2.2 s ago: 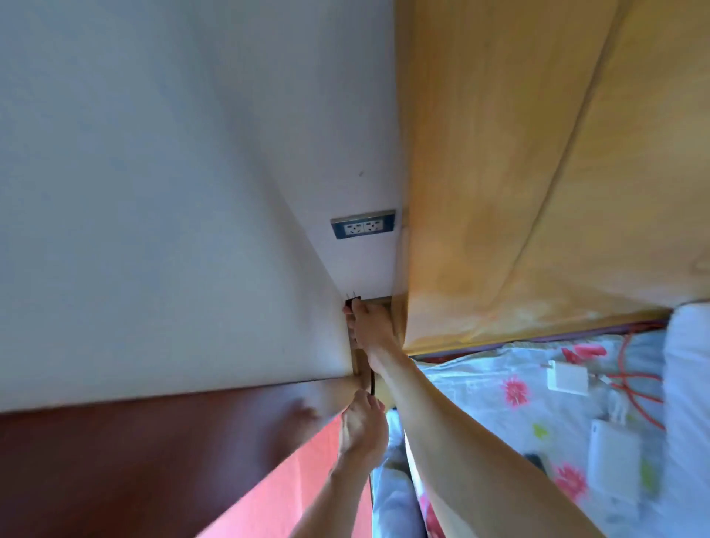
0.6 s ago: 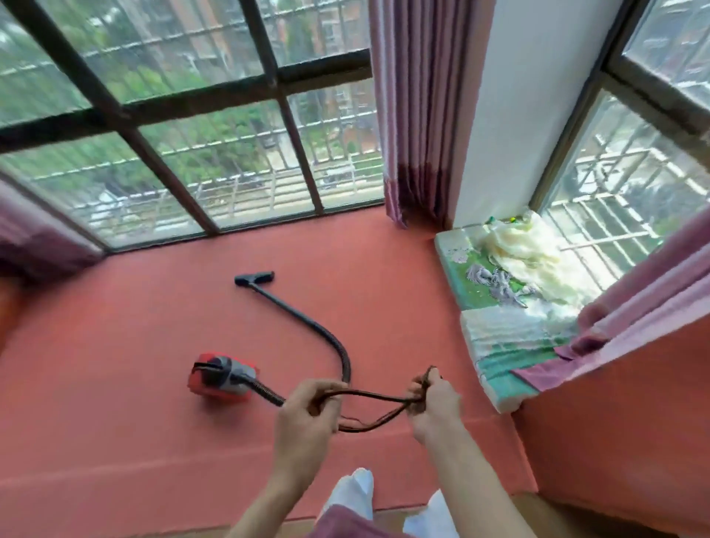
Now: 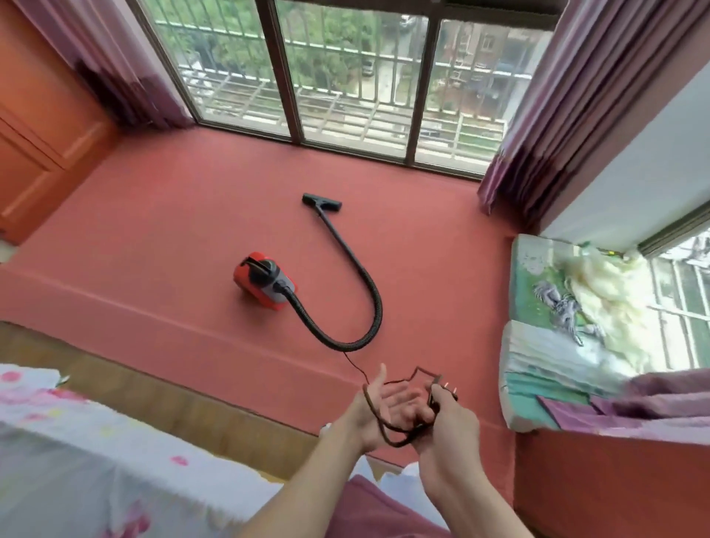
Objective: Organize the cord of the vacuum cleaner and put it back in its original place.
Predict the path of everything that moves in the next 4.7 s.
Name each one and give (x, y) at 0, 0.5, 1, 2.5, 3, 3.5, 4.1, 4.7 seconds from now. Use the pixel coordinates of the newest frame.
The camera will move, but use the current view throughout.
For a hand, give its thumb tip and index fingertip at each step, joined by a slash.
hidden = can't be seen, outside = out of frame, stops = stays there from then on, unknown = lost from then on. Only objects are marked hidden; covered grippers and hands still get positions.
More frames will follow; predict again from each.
black power cord with plug: (397, 433) (365, 390) (275, 341) (169, 294) (146, 241) (209, 245) (226, 251) (228, 256)
left hand: (385, 363)/(411, 388) (360, 323)/(378, 349) (239, 305)/(244, 311) (137, 313)/(133, 301) unknown
right hand: (429, 390)/(425, 393) (379, 353)/(372, 353) (306, 311)/(315, 323) (203, 249)/(195, 251) (148, 232)/(145, 246) (230, 226)/(218, 229) (248, 255)/(240, 252) (256, 249)/(252, 245)

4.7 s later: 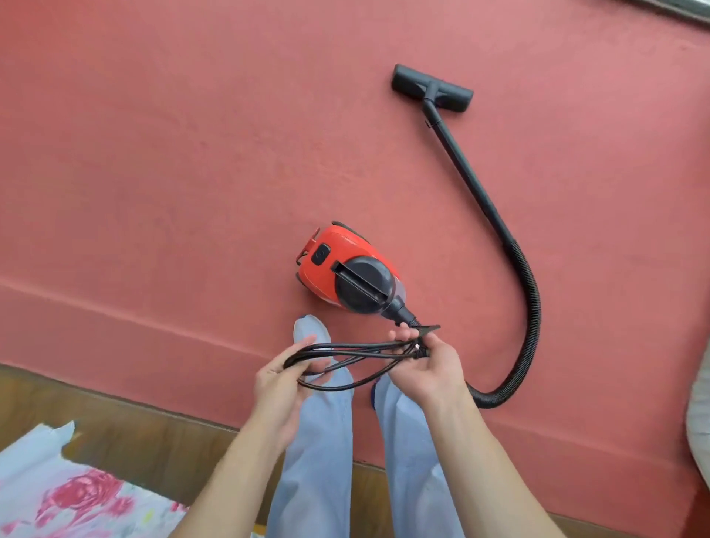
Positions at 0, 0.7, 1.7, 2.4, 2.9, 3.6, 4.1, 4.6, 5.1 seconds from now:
black power cord with plug: (355, 359) (373, 363) (402, 374) (421, 363) (422, 342) (442, 283) (470, 206) (449, 174) (512, 138)
left hand: (316, 364)/(321, 353) (359, 344)/(378, 353) (375, 332)/(386, 347) (419, 328)/(428, 332) (429, 313)/(432, 314) (399, 347)/(406, 352) (438, 263)/(432, 240) (475, 195)/(490, 188) (530, 121)/(556, 135)
right hand: (414, 329)/(406, 322) (422, 353)/(414, 363) (443, 323)/(435, 328) (418, 318)/(418, 338) (416, 306)/(415, 316) (440, 270)/(437, 283) (468, 178)/(469, 197) (450, 161)/(452, 190) (528, 244)/(471, 238)

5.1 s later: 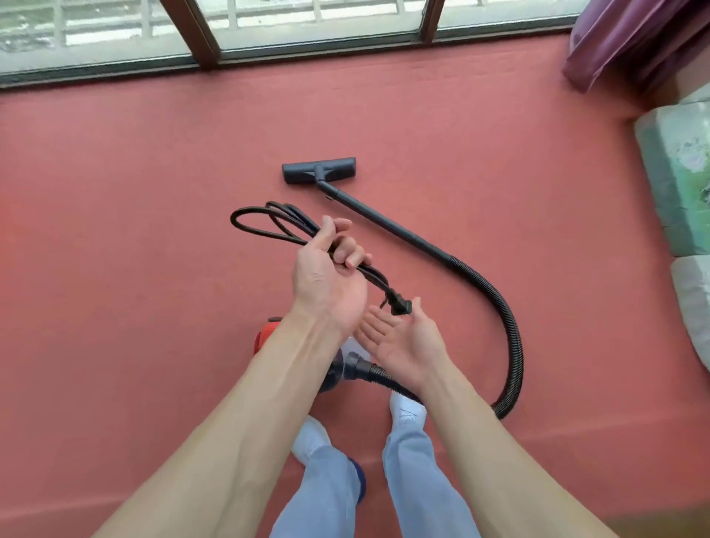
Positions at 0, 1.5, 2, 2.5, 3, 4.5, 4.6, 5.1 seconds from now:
black power cord with plug: (319, 242) (246, 260) (250, 276) (300, 277) (305, 262) (246, 264) (238, 263) (199, 273)
left hand: (331, 220)/(346, 230) (250, 234)/(265, 249) (261, 269)/(263, 283) (334, 270)/(326, 286) (317, 255)/(321, 258) (252, 253)/(257, 258) (250, 255)/(250, 264) (217, 296)/(207, 293)
right hand: (410, 295)/(362, 310) (313, 287)/(306, 292) (299, 305)/(295, 323) (303, 295)/(304, 302) (313, 290)/(309, 289) (313, 348)/(304, 353) (319, 349)/(310, 353) (275, 315)/(287, 288)

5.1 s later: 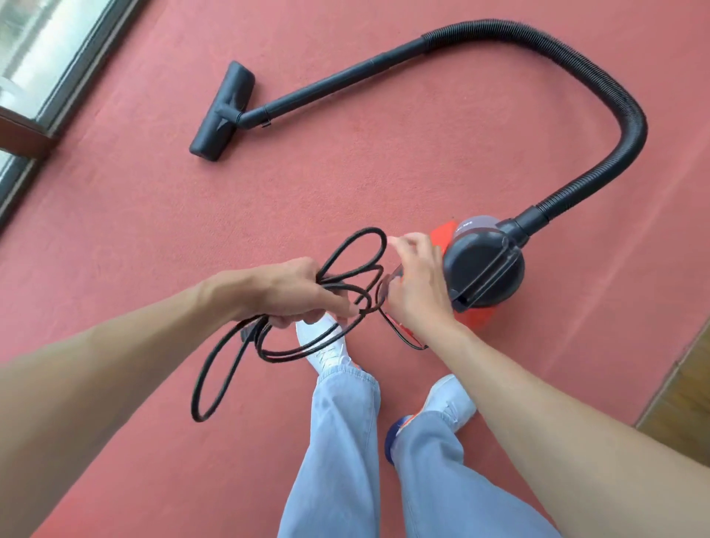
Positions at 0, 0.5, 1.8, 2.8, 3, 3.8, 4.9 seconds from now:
red and black canister vacuum cleaner: (466, 277) (466, 277) (474, 279) (250, 159) (235, 141) (249, 88) (255, 97)
black power cord with plug: (305, 313) (303, 293) (468, 252) (273, 142) (255, 132) (289, 85) (292, 90)
black vacuum hose and wand with floor nozzle: (425, 43) (425, 43) (425, 43) (425, 43) (425, 43) (392, 60) (411, 60)
left hand: (351, 315)/(338, 323) (324, 263)/(307, 287) (499, 268)/(481, 265) (288, 171)/(293, 163) (267, 151)/(276, 143) (302, 107)/(288, 94) (307, 113)/(289, 103)
right hand: (410, 279)/(389, 242) (390, 316)/(380, 312) (486, 301)/(475, 277) (355, 91)/(332, 91) (306, 83)/(294, 95) (283, 65)/(283, 66) (306, 70)/(308, 56)

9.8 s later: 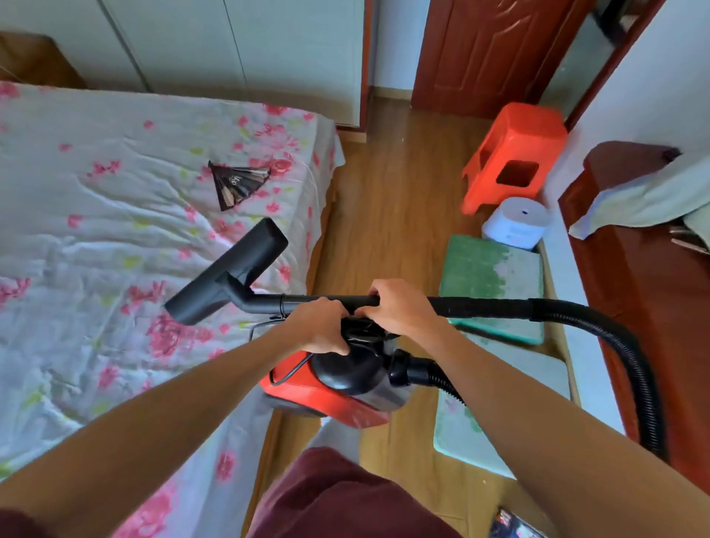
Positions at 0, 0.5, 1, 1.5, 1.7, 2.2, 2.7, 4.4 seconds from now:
red and black canister vacuum cleaner: (338, 375) (386, 173) (420, 95) (410, 38) (414, 24) (424, 1) (412, 14) (397, 94)
black power cord with plug: (353, 332) (400, 157) (422, 74) (417, 24) (416, 10) (416, 1) (406, 13) (389, 92)
black vacuum hose and wand with floor nozzle: (477, 307) (495, 135) (494, 37) outside outside outside outside (386, 58)
left hand: (345, 351)/(342, 339) (392, 170)/(390, 164) (419, 88)/(413, 86) (414, 36)/(408, 38) (414, 19)/(408, 21) (419, 5)/(414, 11) (417, 20)/(412, 25) (397, 89)/(393, 92)
right hand: (356, 310)/(372, 303) (403, 144)/(415, 145) (420, 65)/(425, 65) (414, 15)/(415, 12) outside outside (401, 1)/(397, 7) (387, 84)/(381, 84)

